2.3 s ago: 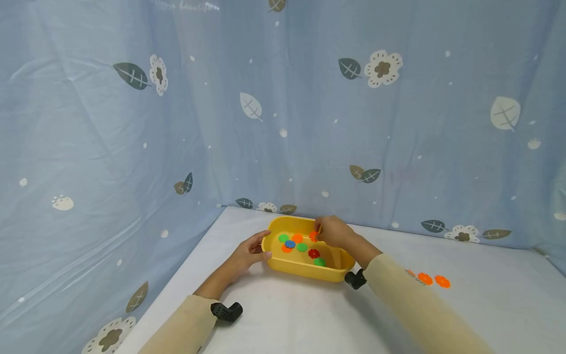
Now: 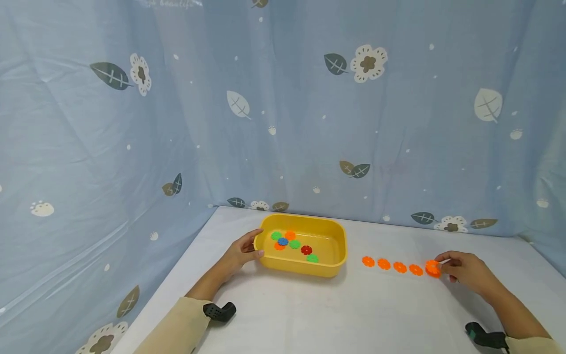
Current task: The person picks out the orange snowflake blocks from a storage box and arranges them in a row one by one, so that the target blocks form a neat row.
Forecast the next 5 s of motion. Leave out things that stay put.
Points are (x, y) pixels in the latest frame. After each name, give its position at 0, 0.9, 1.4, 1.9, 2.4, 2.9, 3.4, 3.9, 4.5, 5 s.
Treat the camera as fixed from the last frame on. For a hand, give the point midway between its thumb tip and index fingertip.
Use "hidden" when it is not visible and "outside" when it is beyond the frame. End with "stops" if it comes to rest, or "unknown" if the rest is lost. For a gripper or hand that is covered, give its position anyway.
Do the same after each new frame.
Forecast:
orange snowflake block: (432, 266) (451, 274) stops
right hand: (439, 266) (458, 276) unknown

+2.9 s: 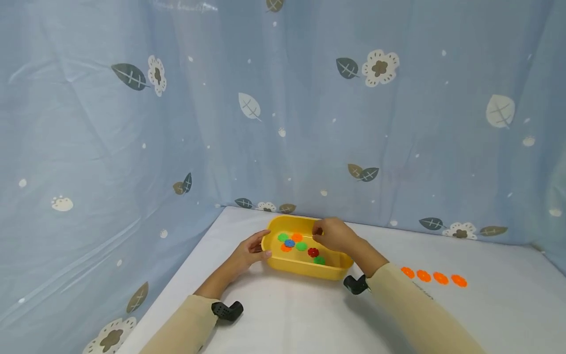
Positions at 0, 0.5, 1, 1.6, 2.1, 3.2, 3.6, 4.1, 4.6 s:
orange snowflake block: (297, 238) (297, 237) (296, 241) (296, 241) (299, 241) (346, 239) (365, 245) (383, 251) (405, 255)
right hand: (312, 241) (295, 243) (298, 247) (294, 245) (296, 245) (346, 242) (365, 248) (384, 253) (407, 257)

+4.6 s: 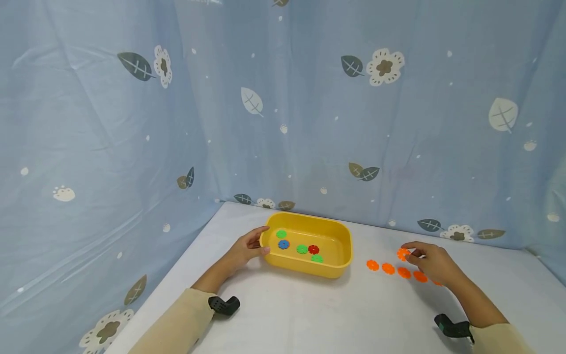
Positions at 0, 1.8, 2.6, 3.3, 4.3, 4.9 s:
orange snowflake block: (403, 255) hidden (437, 277) (439, 278) (448, 279) (454, 279)

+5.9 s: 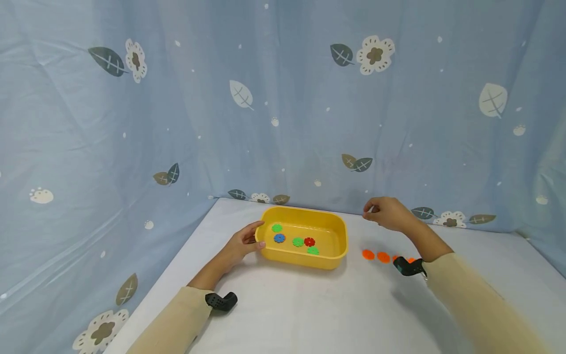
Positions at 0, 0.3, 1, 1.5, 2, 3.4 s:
orange snowflake block: hidden hidden hidden (284, 242) (284, 242) (403, 239)
blue snowflake block: (279, 238) (279, 238) (282, 239) (295, 244) (309, 249) (309, 249)
right hand: (364, 217) (316, 220) (277, 244) (288, 245) (287, 242) (402, 246)

